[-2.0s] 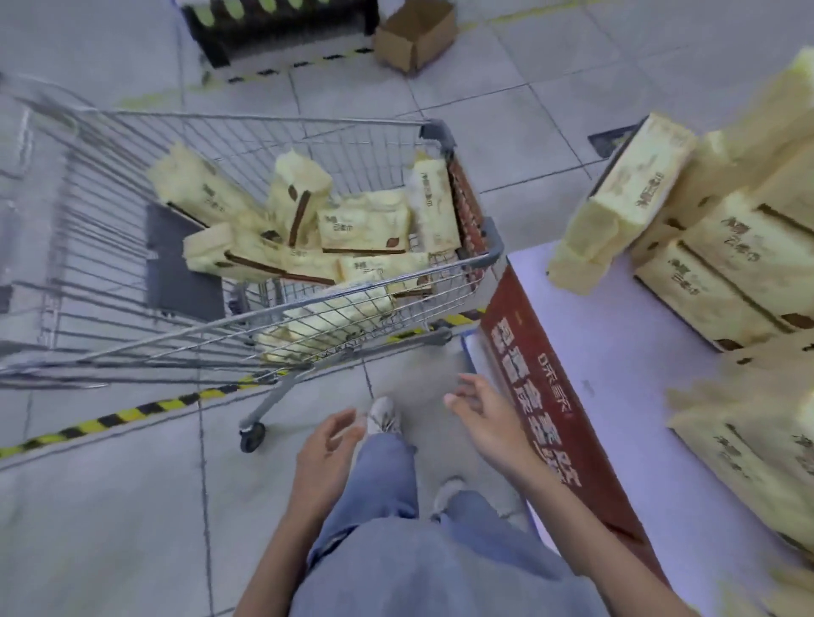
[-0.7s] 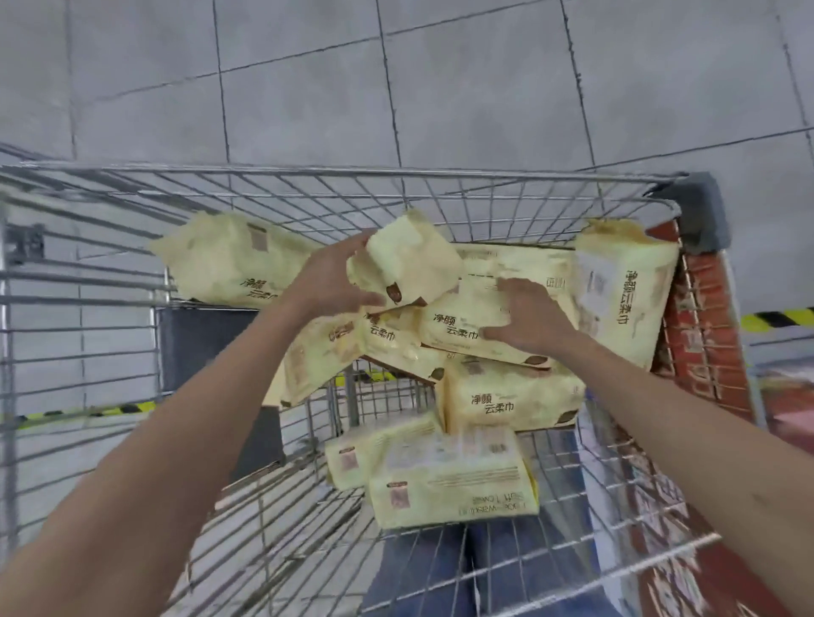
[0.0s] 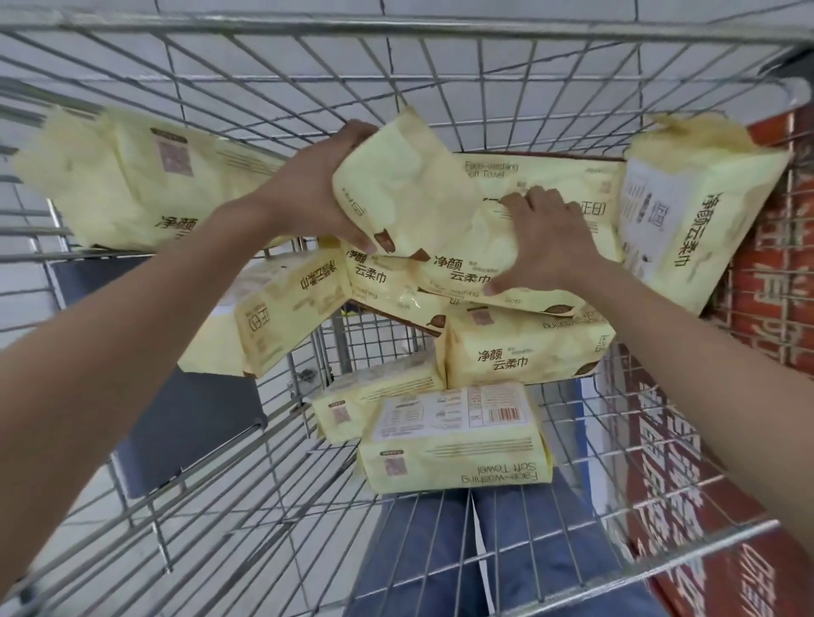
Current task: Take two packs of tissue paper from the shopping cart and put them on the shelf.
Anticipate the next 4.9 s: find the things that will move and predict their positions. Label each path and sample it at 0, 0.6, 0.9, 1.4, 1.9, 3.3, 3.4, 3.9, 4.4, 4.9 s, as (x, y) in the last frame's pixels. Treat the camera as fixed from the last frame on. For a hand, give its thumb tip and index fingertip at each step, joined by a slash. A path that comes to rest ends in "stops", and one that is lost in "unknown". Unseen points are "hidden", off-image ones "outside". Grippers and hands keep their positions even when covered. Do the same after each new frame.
yellow tissue pack: (404, 188) (413, 166) (322, 187) (293, 396) (333, 610) outside outside outside outside outside
yellow tissue pack: (502, 254) (527, 240) (562, 221) (713, 417) outside hidden outside outside outside outside
left hand: (376, 255)/(378, 147) (415, 246)/(382, 129) (375, 276)/(277, 183) (342, 485)/(253, 404) outside outside outside outside outside outside
right hand: (480, 291)/(504, 201) (504, 288)/(540, 191) (552, 285)/(627, 188) (729, 582)/(733, 343) outside unknown

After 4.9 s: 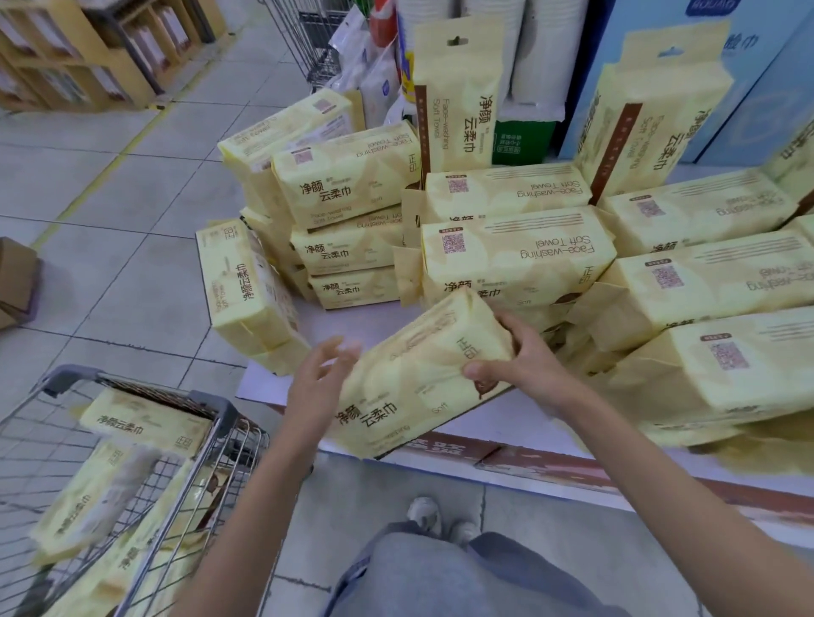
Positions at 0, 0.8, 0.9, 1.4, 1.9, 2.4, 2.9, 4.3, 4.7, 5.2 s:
yellow tissue pack: (417, 373) (484, 378) (493, 379) (499, 379) (473, 393) stops
yellow tissue pack: (158, 526) (158, 526) (158, 526) (158, 526) (158, 526) (158, 526) (158, 526) (150, 536) (127, 538) outside
left hand: (365, 340)/(352, 336) (446, 401)/(424, 369) (453, 407)/(430, 374) (460, 399)/(418, 365) (392, 497)/(373, 475) outside outside outside outside outside
right hand: (456, 379)/(466, 319) (513, 375)/(535, 382) (522, 376)/(535, 378) (524, 381)/(533, 391) (451, 484)/(449, 453) outside/(323, 595) outside (126, 586)/(133, 544) (116, 583)/(107, 544) outside/(21, 479)

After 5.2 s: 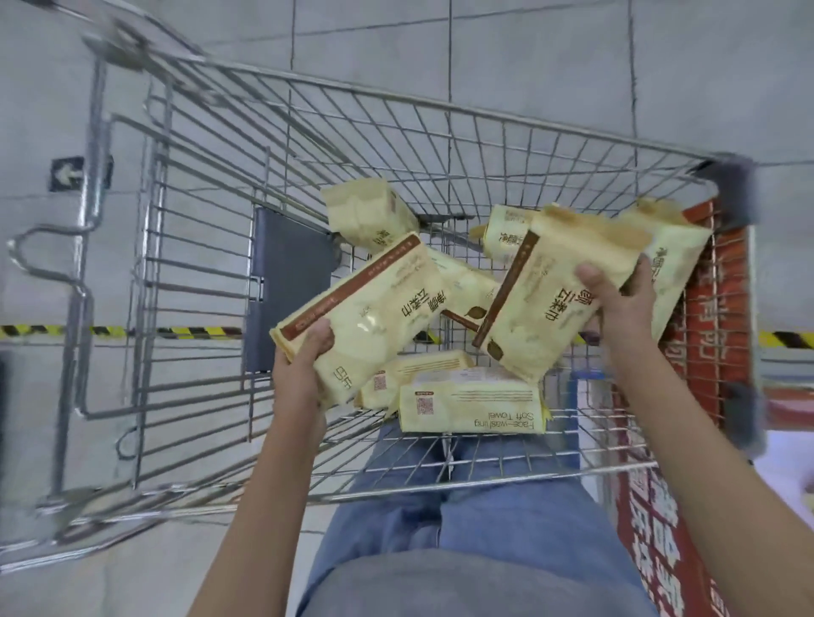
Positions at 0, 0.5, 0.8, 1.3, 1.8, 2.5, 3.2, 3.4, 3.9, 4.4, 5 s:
yellow tissue pack: (362, 318) (363, 340) (428, 381) outside outside outside outside outside outside outside outside
yellow tissue pack: (557, 293) (689, 427) outside outside outside outside outside outside stops
left hand: (329, 320)/(318, 316) (277, 370)/(299, 362) (341, 419)/(345, 485) outside outside outside outside outside unknown
right hand: (573, 261)/(611, 244) outside/(792, 420) outside outside unknown

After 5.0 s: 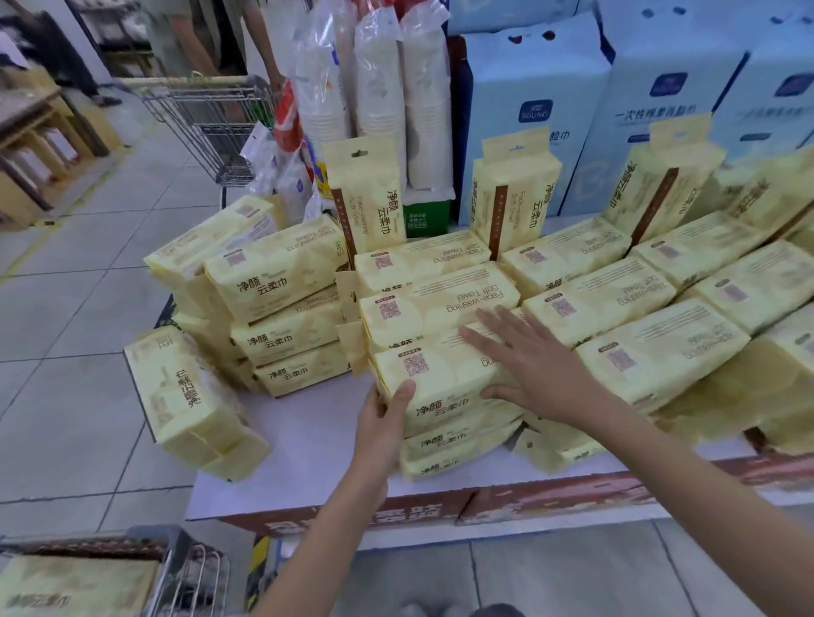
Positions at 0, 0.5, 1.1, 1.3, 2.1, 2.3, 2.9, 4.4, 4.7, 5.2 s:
yellow tissue pack: (76, 588) (76, 588) (76, 588) (76, 588) (76, 588) (76, 588) (51, 589) outside outside (293, 605)
left hand: (413, 380)/(403, 367) (373, 473)/(352, 454) outside outside outside outside outside outside outside outside
right hand: (479, 394)/(464, 323) (436, 463)/(415, 421) outside outside outside outside outside/(98, 552) outside outside outside/(323, 580)

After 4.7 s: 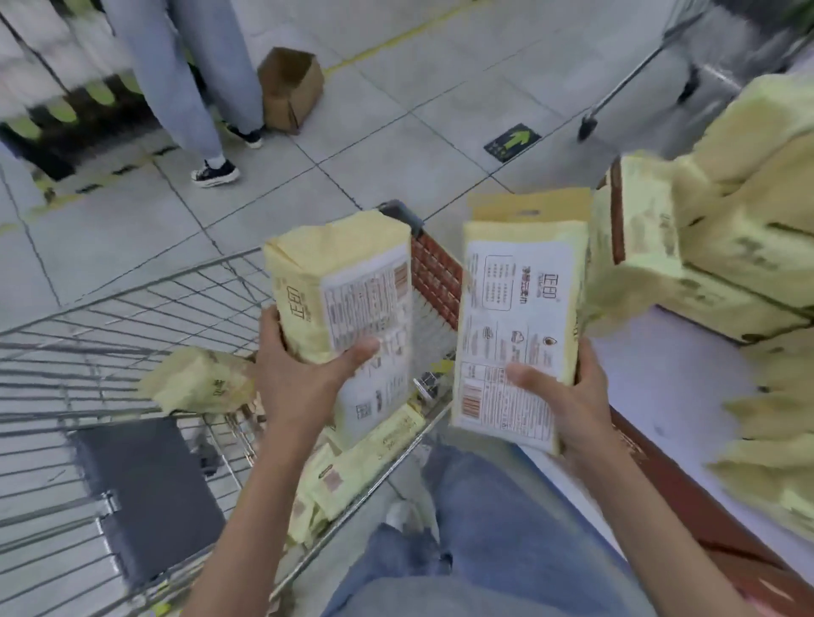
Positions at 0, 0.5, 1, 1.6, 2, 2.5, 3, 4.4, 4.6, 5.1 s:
yellow tissue pack: (346, 318) (585, 376) (587, 370) (562, 345) (574, 339) (566, 336) (572, 341) (600, 297) (597, 294) (610, 299)
yellow tissue pack: (521, 324) (721, 508) (696, 384) (674, 386) (669, 393) (662, 390) (661, 398) (741, 321) (721, 329) (719, 329)
left hand: (382, 342)/(309, 301) (648, 427)/(568, 337) (651, 388)/(576, 333) (618, 347)/(552, 307) (632, 343)/(567, 309) (623, 343)/(554, 304) (622, 339)/(556, 307) (657, 285)/(582, 261) (656, 287)/(581, 260) (668, 289)/(596, 267)
right hand: (495, 377)/(537, 331) (693, 547)/(756, 521) (686, 452)/(758, 407) (658, 421)/(711, 380) (654, 398)/(678, 351) (643, 377)/(662, 351) (640, 394)/(645, 360) (706, 342)/(723, 282) (683, 351)/(704, 295) (671, 348)/(713, 288)

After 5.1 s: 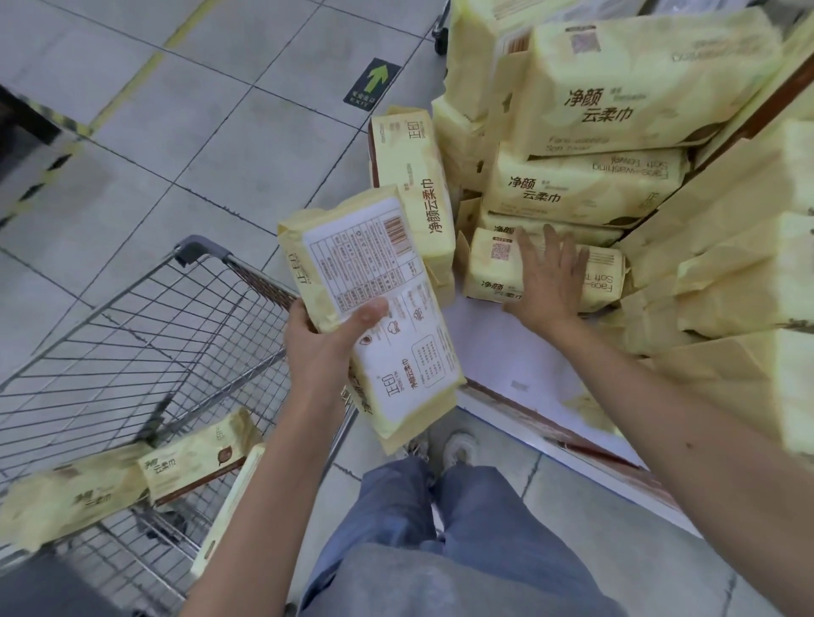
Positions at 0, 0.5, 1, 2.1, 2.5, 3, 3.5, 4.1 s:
yellow tissue pack: (371, 315) (451, 239) (550, 193) (606, 121) (590, 171) (582, 211) (579, 231) (580, 240)
yellow tissue pack: (543, 270) (546, 276) (551, 284) stops
left hand: (387, 309)/(346, 285) (446, 189)/(426, 210) (645, 163)/(546, 76) (527, 146)/(480, 89) (519, 203)/(509, 106) (503, 251)/(522, 164) (507, 261)/(522, 183) (444, 394)/(433, 372)
right hand: (503, 305)/(523, 232) (547, 246)/(573, 182) outside/(729, 36) outside/(719, 108) (715, 123)/(630, 152) (638, 201)/(627, 212) (637, 226)/(622, 242) (491, 373)/(485, 350)

